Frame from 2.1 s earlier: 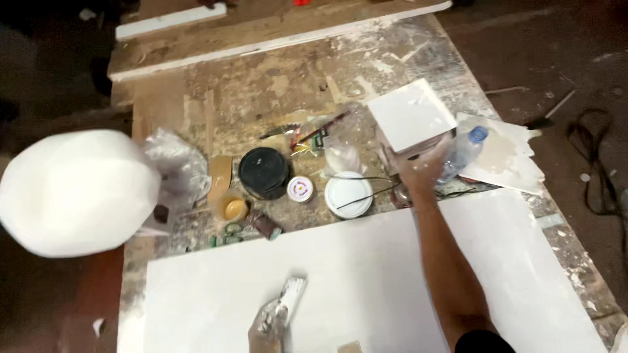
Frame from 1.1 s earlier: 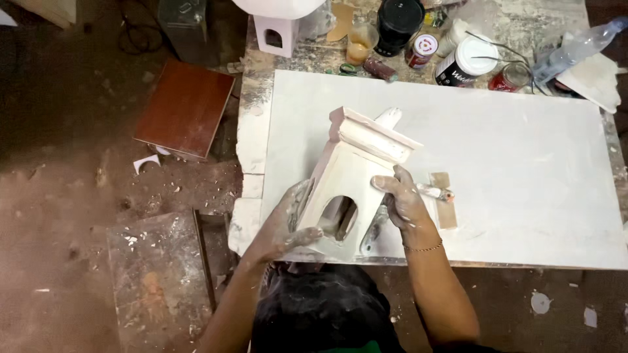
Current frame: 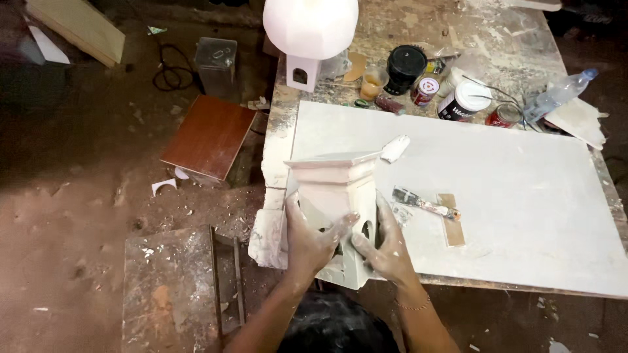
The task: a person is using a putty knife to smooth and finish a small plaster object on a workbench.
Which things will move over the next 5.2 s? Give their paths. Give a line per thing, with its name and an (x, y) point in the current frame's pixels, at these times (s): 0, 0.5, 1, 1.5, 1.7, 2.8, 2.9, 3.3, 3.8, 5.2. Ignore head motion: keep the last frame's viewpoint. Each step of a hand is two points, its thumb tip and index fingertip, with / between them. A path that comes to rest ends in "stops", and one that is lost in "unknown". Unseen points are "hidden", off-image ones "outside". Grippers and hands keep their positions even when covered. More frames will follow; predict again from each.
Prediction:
white plaster lantern with arched openings: (336, 216) (361, 229) (366, 222) (327, 229) (317, 225) (295, 222) (295, 223) (298, 224) (298, 230) (289, 219)
putty knife with orange-tipped handle: (425, 204) (425, 204) (425, 204) (425, 204) (425, 204) (425, 204) (425, 204) (421, 201) (368, 252) (322, 240)
left hand: (357, 223)/(306, 196) (346, 243)/(317, 198) (350, 234)/(322, 195) (318, 222)/(317, 209) (304, 219)/(287, 196) (242, 240)/(222, 240) (247, 225)/(232, 217) (262, 220)/(254, 208) (275, 215)/(262, 190) (270, 204)/(264, 183)
right hand: (353, 234)/(372, 189) (386, 230)/(374, 186) (392, 218)/(378, 197) (369, 229)/(354, 221) (348, 232)/(343, 220) (324, 259)/(329, 202) (321, 262)/(331, 202) (425, 216)/(425, 198) (384, 275)/(379, 267) (327, 254)/(330, 253)

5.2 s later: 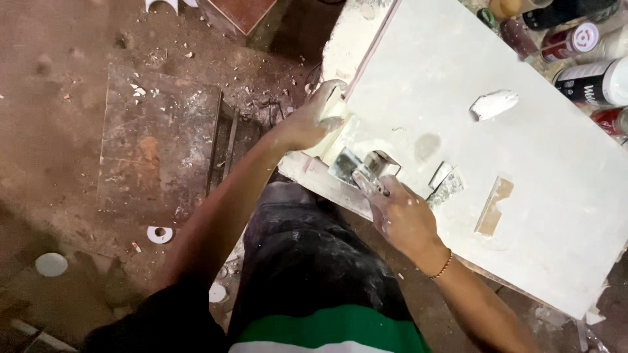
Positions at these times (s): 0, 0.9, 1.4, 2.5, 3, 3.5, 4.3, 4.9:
putty knife with orange-tipped handle: (365, 180) (376, 186) (438, 192) (410, 159) (380, 175) (370, 209) (340, 190) (317, 183)
left hand: (337, 121)/(339, 86) (338, 125)/(340, 91) (335, 137)/(335, 88) (345, 135)/(342, 78) (343, 115)/(342, 80) (326, 96)/(323, 84) (326, 86)/(332, 83) (327, 106)/(332, 86)
right hand: (376, 207)/(379, 207) (381, 209)/(387, 210) (435, 207)/(441, 214) (415, 180)/(420, 186) (386, 202)/(393, 206) (364, 225)/(367, 189) (332, 202)/(335, 173) (303, 192)/(317, 169)

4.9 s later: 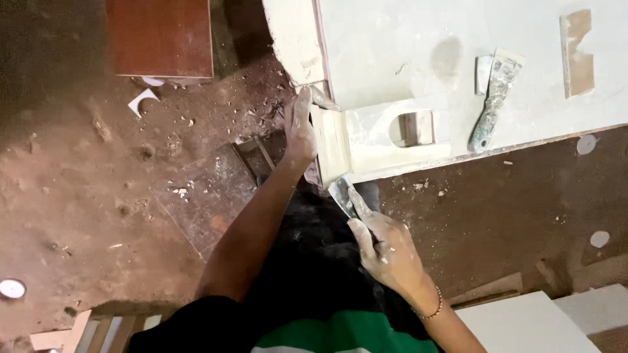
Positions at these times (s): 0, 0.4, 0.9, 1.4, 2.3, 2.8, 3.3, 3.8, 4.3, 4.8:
putty knife with orange-tipped handle: (357, 211) (351, 204) (352, 188) (343, 164) (369, 212) (382, 177) (408, 174) (409, 176) (458, 185) (454, 175)
left hand: (318, 111)/(308, 90) (324, 112)/(310, 89) (323, 114)/(310, 94) (317, 108)/(310, 90) (318, 101)/(337, 114) (324, 103)/(332, 108) (326, 105)/(335, 112) (322, 104)/(333, 111) (320, 106)/(334, 114) (342, 128)/(310, 93)
right hand: (352, 224)/(349, 192) (347, 213)/(343, 195) (348, 196)/(345, 178) (341, 174)/(340, 153) (375, 201)/(357, 196) (389, 185)/(380, 157) (395, 185)/(378, 173) (405, 186)/(379, 177) (442, 188)/(439, 147) (436, 185)/(422, 142)

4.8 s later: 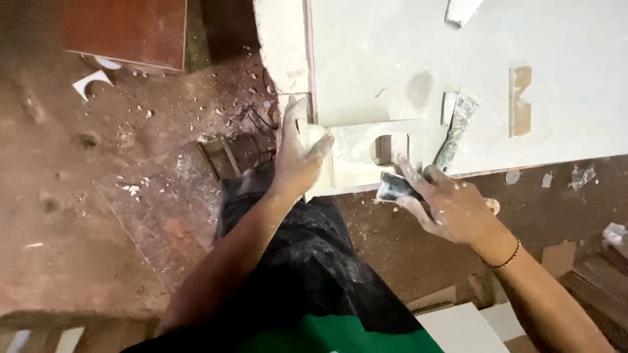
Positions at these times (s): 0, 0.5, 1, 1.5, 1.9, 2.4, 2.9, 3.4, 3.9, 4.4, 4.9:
white plaster lantern with arched openings: (357, 155) (358, 154) (359, 155) (357, 154) (356, 154) (355, 150) stops
putty knife with orange-tipped handle: (427, 196) (425, 186) (383, 192) (363, 213) (356, 203) (354, 183) (418, 184) (419, 206) (424, 192) (423, 178) (410, 182)
left hand: (329, 141)/(300, 103) (331, 145)/(298, 109) (330, 146)/(300, 113) (324, 139)/(297, 106) (326, 139)/(296, 104) (328, 132)/(293, 99) (324, 169)/(284, 111) (314, 210)/(277, 122) (328, 151)/(279, 104) stops
right hand: (411, 204)/(400, 163) (407, 202)/(416, 187) (366, 207)/(376, 192) (345, 217)/(352, 183) (335, 203)/(349, 192) (338, 174)/(352, 159) (415, 167)/(409, 166) (420, 186)/(445, 171) (404, 185)/(413, 159) (400, 180)/(414, 185) (385, 194)/(392, 181)

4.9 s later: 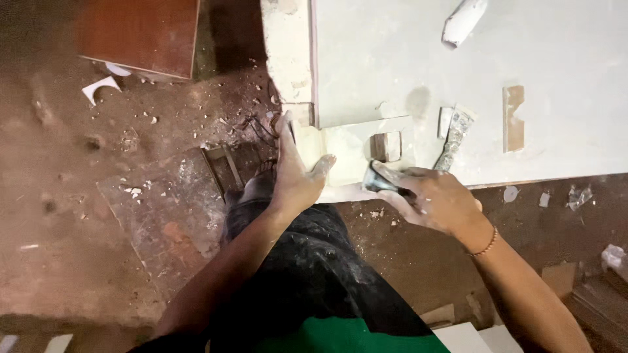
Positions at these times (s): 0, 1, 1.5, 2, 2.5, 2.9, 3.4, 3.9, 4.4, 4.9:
putty knife with orange-tipped handle: (407, 189) (343, 228) (318, 224) (320, 225) (320, 213) (310, 190) (313, 165) (362, 197) (355, 180) (416, 174)
left hand: (332, 158)/(285, 114) (269, 145)/(273, 117) (282, 119)/(282, 104) (286, 108)/(297, 131) (284, 109)/(293, 132) (284, 116)/(293, 135) (284, 111)/(302, 136) (318, 141)/(307, 130) (323, 145)/(297, 121) (323, 176)/(278, 122)
right hand: (383, 200)/(390, 188) (331, 234)/(335, 196) (307, 227)/(304, 199) (307, 220)/(302, 203) (306, 210)/(305, 204) (296, 186)/(301, 204) (300, 163)/(302, 143) (345, 192)/(349, 203) (338, 180)/(342, 186) (412, 153)/(429, 140)

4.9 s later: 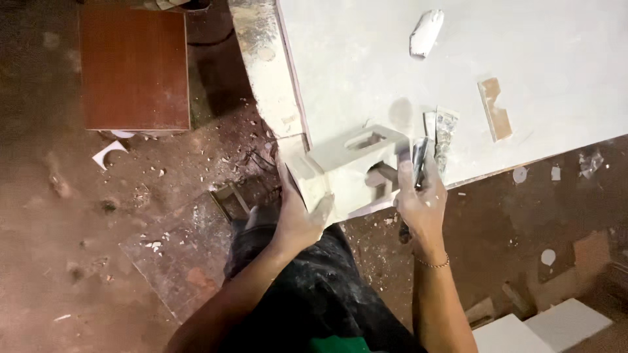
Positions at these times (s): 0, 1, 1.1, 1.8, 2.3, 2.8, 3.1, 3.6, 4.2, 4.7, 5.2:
putty knife with orange-tipped handle: (415, 181) (448, 184) (447, 181) (409, 188) (393, 205) (363, 238) (355, 230) (349, 217) (346, 208) (385, 218) (382, 205)
left hand: (330, 199)/(280, 158) (327, 170)/(285, 143) (330, 173)/(291, 144) (329, 170)/(288, 145) (332, 171)/(287, 146) (325, 166)/(289, 147) (331, 168)/(298, 149) (322, 161)/(291, 145) (322, 164)/(283, 145) (321, 164)/(288, 144) (321, 167)/(300, 148)
right hand: (407, 163)/(421, 148) (430, 195)/(436, 184) (434, 196)/(438, 182) (400, 200)/(390, 181) (380, 218)/(384, 204) (352, 237)/(355, 207) (341, 224)/(347, 201) (332, 215)/(338, 200) (330, 202)/(335, 195) (375, 229)/(370, 202) (361, 218)/(374, 209)

